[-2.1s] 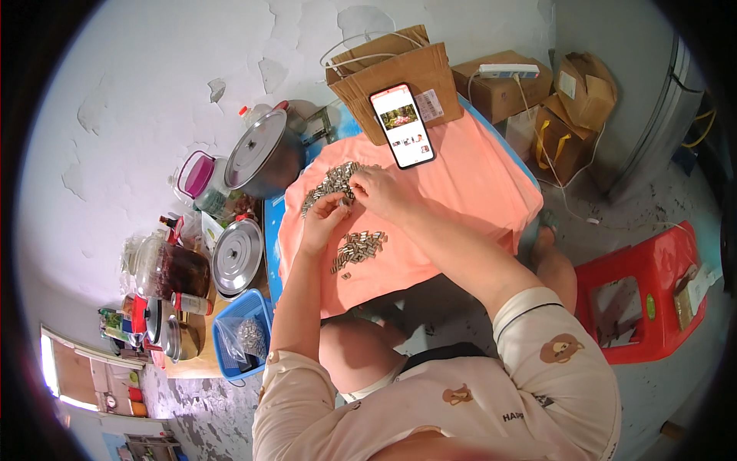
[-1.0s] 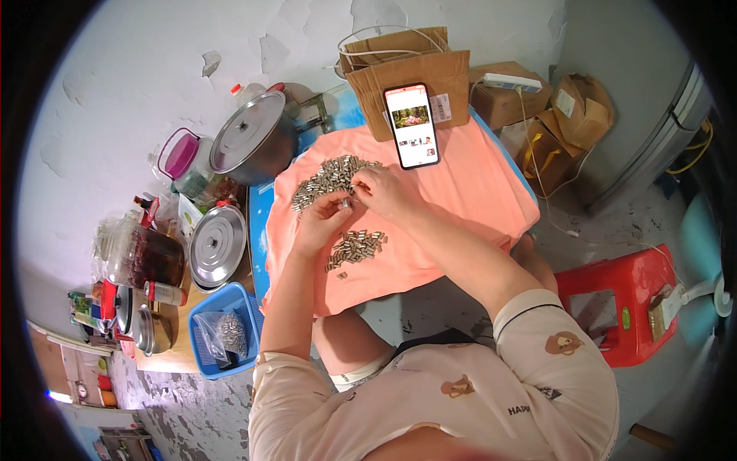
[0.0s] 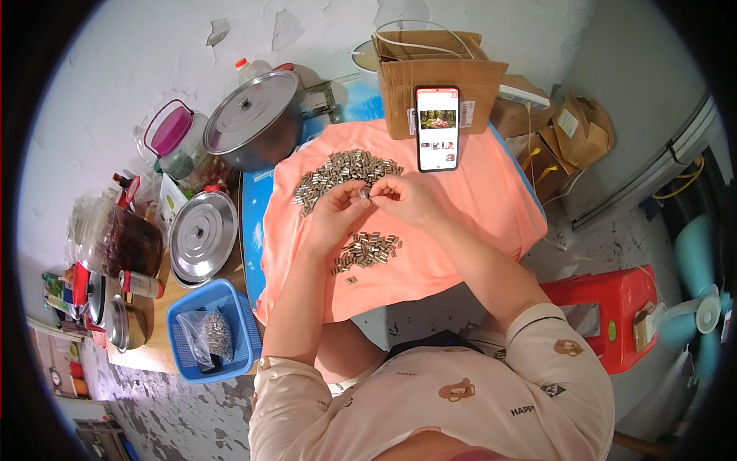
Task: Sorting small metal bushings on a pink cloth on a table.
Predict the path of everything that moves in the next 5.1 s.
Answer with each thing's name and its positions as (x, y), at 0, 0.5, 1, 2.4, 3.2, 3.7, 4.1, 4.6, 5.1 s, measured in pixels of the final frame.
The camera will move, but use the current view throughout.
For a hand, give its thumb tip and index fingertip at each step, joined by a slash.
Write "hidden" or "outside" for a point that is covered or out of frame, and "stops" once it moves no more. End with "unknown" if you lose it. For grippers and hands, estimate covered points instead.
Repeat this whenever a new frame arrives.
small round bundle of metal bushings: (364, 194) (365, 199) (372, 209) (364, 200) (364, 205) (375, 210) (375, 211) (374, 213) (382, 222)
left hand: (367, 202)/(366, 186) (367, 206)/(368, 192) (370, 218)/(373, 200) (360, 207)/(362, 189) (366, 210)/(369, 193) (373, 221)/(377, 206) (373, 222)/(375, 207) (373, 223)/(376, 207) (380, 231)/(385, 216)
right hand: (373, 198)/(374, 195) (375, 199)/(376, 194) (378, 192)/(377, 185) (376, 200)/(374, 196) (375, 204)/(374, 198) (449, 151)/(449, 145) (448, 156)/(449, 153) (451, 150)/(447, 141) (456, 149)/(452, 141)

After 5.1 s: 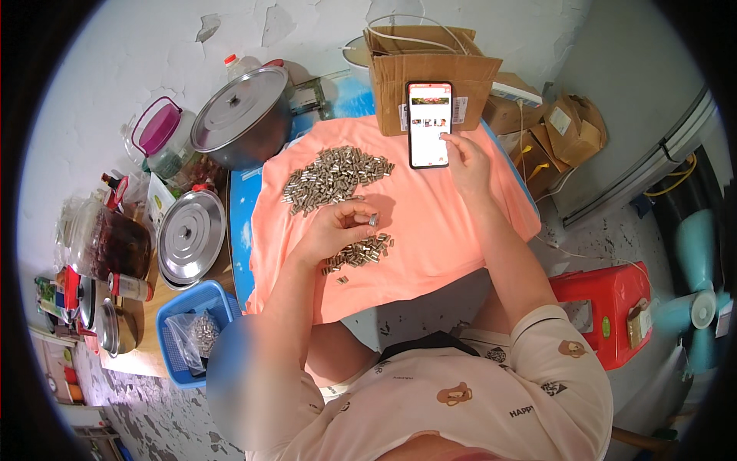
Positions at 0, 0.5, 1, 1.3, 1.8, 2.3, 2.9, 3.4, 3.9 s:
small round bundle of metal bushings: (373, 220) (365, 211) stops
left hand: (371, 229)/(376, 214) (365, 219)/(369, 203) stops
right hand: (448, 145)/(444, 138) (449, 145)/(444, 138) (450, 145)/(445, 138) (450, 145)/(445, 138) (448, 146)/(445, 139) (449, 146)/(445, 140) (449, 147)/(445, 141) (436, 157)/(431, 151) (441, 154)/(440, 151)

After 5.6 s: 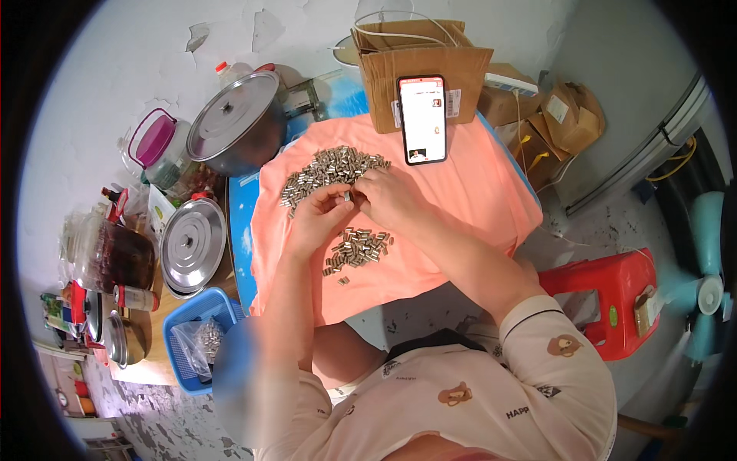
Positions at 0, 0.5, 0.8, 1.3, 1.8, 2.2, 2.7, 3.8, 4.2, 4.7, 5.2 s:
small round bundle of metal bushings: (348, 196) (342, 196) (343, 196) (358, 213) (370, 217) (353, 203) (346, 195) (364, 213) (361, 207) (351, 196) (349, 196)
left hand: (350, 204)/(350, 188) (346, 204)/(345, 186) (346, 204)/(345, 187) (356, 223)/(361, 205) (367, 229)/(371, 209) (356, 214)/(358, 197) (349, 203)/(350, 185) (364, 223)/(368, 205) (362, 217)/(366, 200) (353, 203)/(354, 186) (351, 203)/(352, 187)

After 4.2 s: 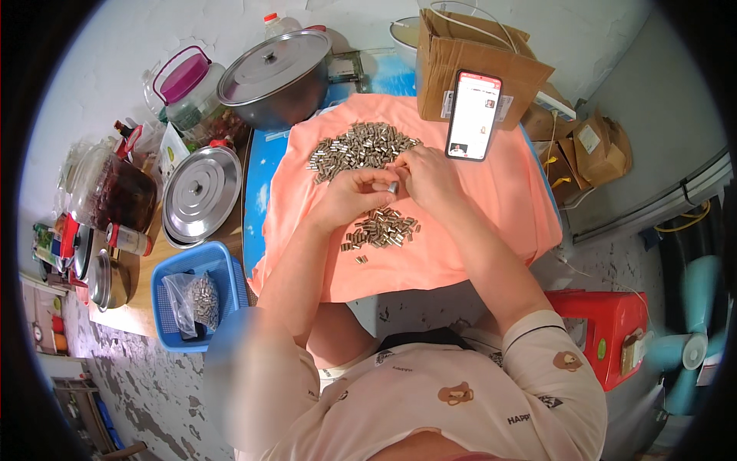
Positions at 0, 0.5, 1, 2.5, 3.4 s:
small round bundle of metal bushings: (393, 187) (385, 173) (384, 172) (333, 212) (330, 239)
left hand: (391, 197)/(397, 181) (385, 181)/(389, 164) (383, 181)/(386, 164) (336, 219)/(335, 203) (228, 293)/(212, 274)
right hand: (403, 170)/(404, 166) (405, 171)/(406, 165) (393, 177)/(393, 172) (437, 191)/(437, 188) unknown

